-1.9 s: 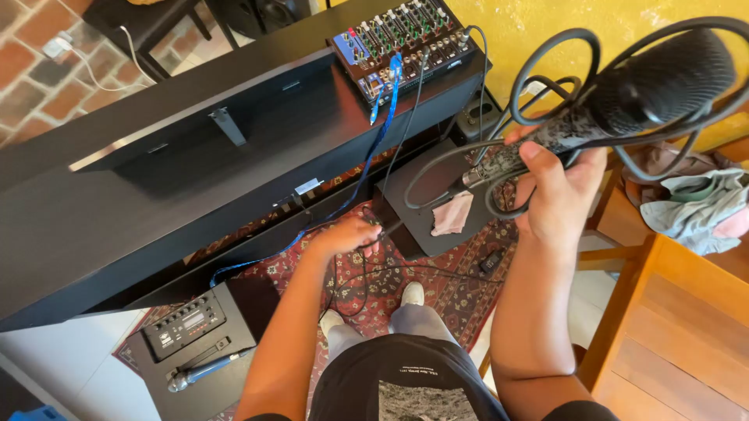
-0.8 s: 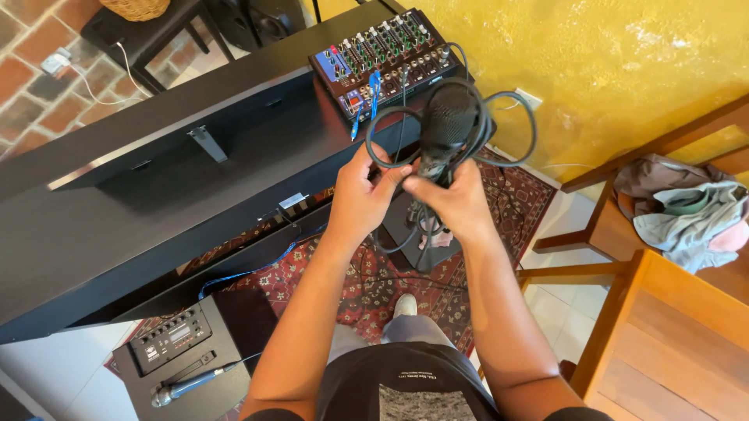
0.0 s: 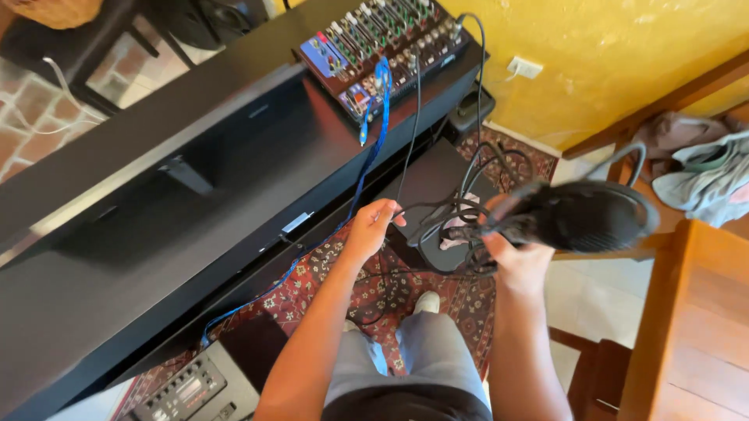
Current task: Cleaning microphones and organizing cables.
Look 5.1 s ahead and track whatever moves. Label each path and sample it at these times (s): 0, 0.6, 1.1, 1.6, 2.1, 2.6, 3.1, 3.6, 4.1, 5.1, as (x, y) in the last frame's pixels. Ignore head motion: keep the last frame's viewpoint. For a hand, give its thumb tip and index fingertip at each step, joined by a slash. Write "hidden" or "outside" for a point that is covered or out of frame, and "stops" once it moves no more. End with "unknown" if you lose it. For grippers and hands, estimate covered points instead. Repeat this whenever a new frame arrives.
black handheld microphone: (550, 218) (593, 249) (597, 227) (570, 212) (537, 221) (579, 217) (743, 249) (656, 228) (479, 232) (474, 223)
black microphone cable: (474, 210) (534, 241) (528, 227) (504, 226) (480, 237) (508, 241) (577, 209) (543, 246) (506, 226) (440, 217)
left hand: (393, 205)/(401, 212) (384, 239)/(382, 227) (380, 245)/(385, 240) (411, 240)/(412, 243) (455, 239)/(464, 226) (447, 233)/(455, 238) (387, 220)/(383, 234) (431, 195)/(435, 197) (469, 205)/(481, 166) (480, 287)/(444, 262)
right hand: (485, 233)/(504, 215) (537, 245)/(564, 231) (537, 226)/(570, 210) (524, 240)/(546, 207) (488, 245)/(495, 225) (531, 244)/(545, 220) (654, 258)/(681, 223) (578, 255)/(593, 224) (460, 274)/(465, 241) (444, 264)/(446, 226)

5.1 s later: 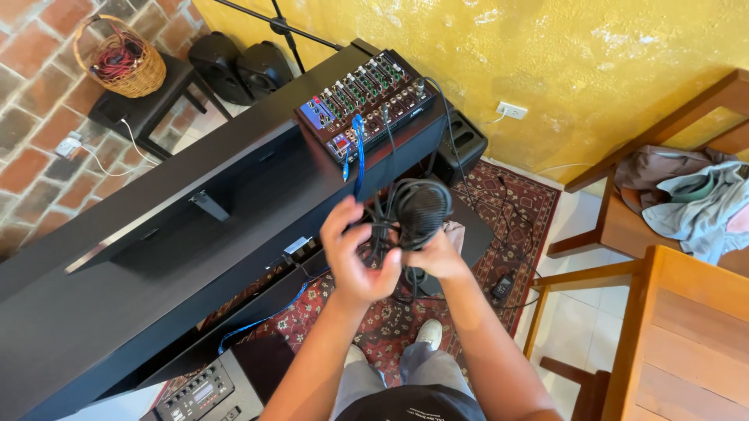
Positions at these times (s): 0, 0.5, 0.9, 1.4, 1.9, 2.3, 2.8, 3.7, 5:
black handheld microphone: (419, 220) (430, 231) (381, 221) (352, 204) (320, 196) (333, 204) (354, 209) (342, 206) (352, 221)
black microphone cable: (392, 216) (402, 219) (405, 213) (383, 200) (351, 207) (372, 202) (395, 193) (430, 188) (355, 306)
left hand: (397, 249)/(366, 228) (412, 273)/(415, 220) (406, 235)/(409, 210) (382, 210)/(377, 206) (355, 199)/(346, 192) (365, 218)/(358, 206) (378, 224)/(374, 200) (356, 220)/(350, 197) (362, 249)/(368, 218)
right hand: (397, 254)/(397, 224) (409, 273)/(398, 224) (386, 263)/(376, 239) (405, 226)/(393, 191) (385, 276)/(377, 282) (391, 243)/(382, 237) (356, 246)/(355, 209) (391, 210)/(397, 203) (396, 220)/(391, 178)

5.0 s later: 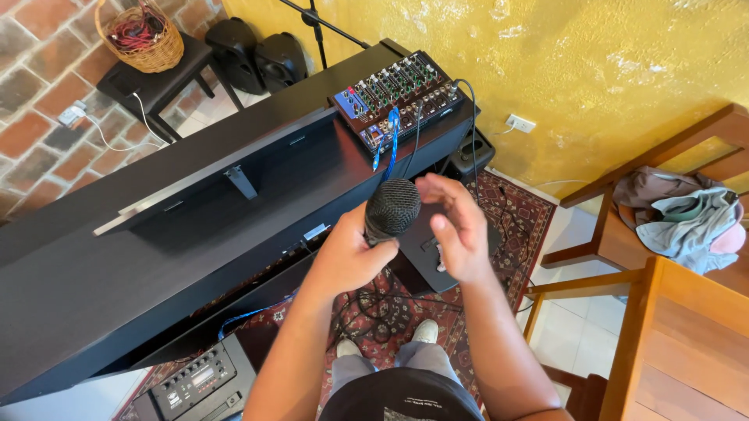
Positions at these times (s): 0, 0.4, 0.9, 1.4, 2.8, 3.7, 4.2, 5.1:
black handheld microphone: (387, 215) (397, 217) (407, 238) (421, 252) (340, 233) (322, 256) (332, 256) (348, 256)
pale pink cloth: (457, 244) (457, 244) (457, 244) (457, 244) (371, 255) (321, 259) (310, 257) (345, 232)
left hand: (394, 244)/(403, 214) (415, 240)/(415, 212) (424, 242)/(421, 235) (432, 255)/(429, 250) (363, 240)/(350, 218) (353, 274)/(344, 245) (349, 271)/(346, 265) (363, 276)/(365, 263)
right hand: (433, 218)/(430, 177) (412, 238)/(409, 184) (452, 228)/(462, 205) (445, 255)/(453, 245) (373, 255)/(358, 228) (327, 279)/(319, 240) (318, 267)/(311, 249) (358, 225)/(357, 198)

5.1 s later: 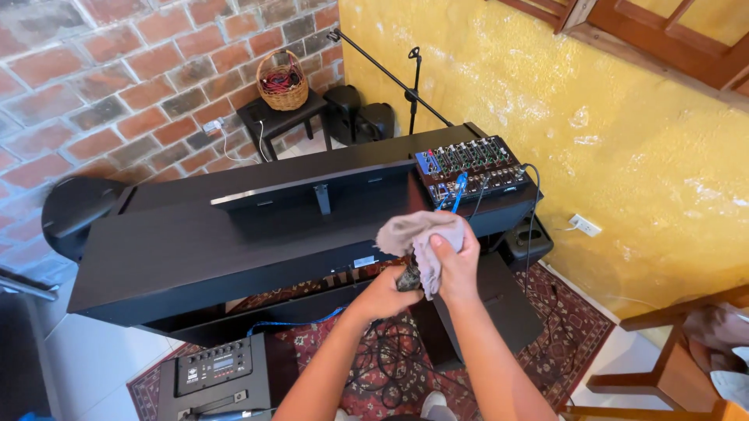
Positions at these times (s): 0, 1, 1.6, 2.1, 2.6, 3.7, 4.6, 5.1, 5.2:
black handheld microphone: (411, 275) (408, 235) (431, 224) (448, 209) (418, 229) (394, 215) (357, 230) (388, 232) (391, 233)
black microphone cable: (389, 357) (389, 357) (389, 357) (389, 357) (389, 357) (377, 346) (403, 218) (421, 221) (424, 221)
pale pink cloth: (421, 240) (409, 258) (400, 249) (413, 249) (418, 270) (431, 266) (449, 263) (416, 281) (414, 284)
left hand: (421, 297)/(424, 287) (422, 276)/(423, 260) (430, 257)/(430, 227) (392, 303)/(403, 272) (437, 247)/(429, 231) (404, 238)/(394, 237) (383, 247)/(386, 219) (414, 245)/(416, 225) (418, 249)/(417, 236)
right hand: (434, 237)/(437, 216) (411, 262)/(418, 219) (401, 259)/(401, 248) (423, 250)/(424, 228) (410, 266)/(403, 240) (433, 257)/(428, 240) (459, 247)/(457, 231) (413, 268)/(407, 262) (410, 271)/(407, 269)

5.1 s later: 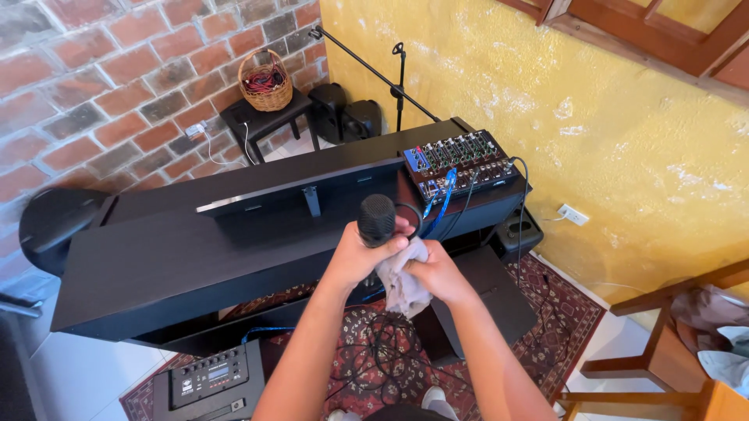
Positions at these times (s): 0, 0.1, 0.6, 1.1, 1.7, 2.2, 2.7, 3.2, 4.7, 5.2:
black handheld microphone: (374, 230) (377, 231) (395, 247) (315, 217) (371, 233) (351, 234) (365, 242) (367, 239) (365, 249) (342, 237)
black microphone cable: (410, 216) (413, 217) (424, 234) (379, 251) (401, 238) (393, 236) (394, 239) (393, 240) (382, 277) (373, 243)
pale pink cloth: (405, 278) (403, 281) (413, 293) (413, 296) (421, 266) (433, 265) (415, 272) (411, 284) (419, 259) (413, 277)
left hand: (402, 242)/(403, 222) (405, 247)/(404, 233) (416, 262)/(417, 252) (357, 223)/(351, 211) (392, 254)/(391, 222) (377, 243)/(372, 224) (397, 256)/(398, 224) (396, 254)/(392, 233) (388, 274)/(390, 244) (373, 251)/(364, 211)
right hand: (402, 265)/(396, 259) (399, 268)/(395, 266) (407, 271)/(401, 266) (415, 291)/(401, 281) (418, 257)/(406, 240) (435, 255)/(427, 240) (412, 258)/(404, 247) (409, 272)/(398, 265) (425, 255)/(406, 237) (412, 261)/(408, 254)

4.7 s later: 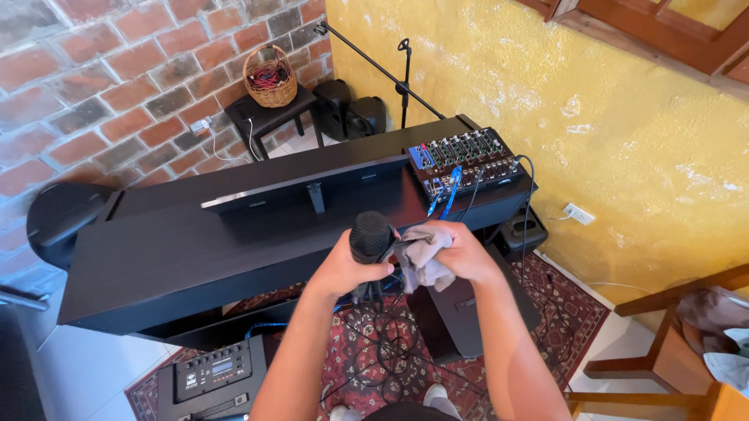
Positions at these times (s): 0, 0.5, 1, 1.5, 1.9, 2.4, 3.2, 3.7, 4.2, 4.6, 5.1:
black handheld microphone: (370, 247) (347, 235) (360, 236) (377, 231) (349, 230) (363, 231) (367, 231) (364, 233) (376, 258) (339, 231) (387, 226)
black microphone cable: (386, 275) (377, 241) (395, 231) (403, 224) (389, 200) (402, 200) (398, 236) (385, 284) (383, 319) (382, 318) (406, 288)
pale pink cloth: (424, 257) (417, 275) (413, 290) (407, 286) (425, 266) (417, 259) (432, 230) (422, 263) (424, 268) (443, 270) (430, 259)
left hand: (392, 272)/(395, 242) (377, 249)/(369, 209) (382, 243)/(379, 213) (398, 238)/(387, 217) (372, 220)/(368, 214) (391, 231)/(387, 222) (394, 233)/(389, 224) (387, 243)/(393, 209) (388, 285)/(405, 271) (369, 244)/(357, 244) (396, 244)/(398, 210)
right hand: (430, 254)/(410, 235) (416, 259)/(412, 252) (403, 274)/(393, 261) (399, 263)/(396, 260) (428, 235)/(422, 227) (422, 237)/(417, 230) (439, 231)/(437, 210) (429, 264)/(418, 248) (421, 272)/(410, 269) (451, 262)/(432, 252) (437, 258)/(436, 253)

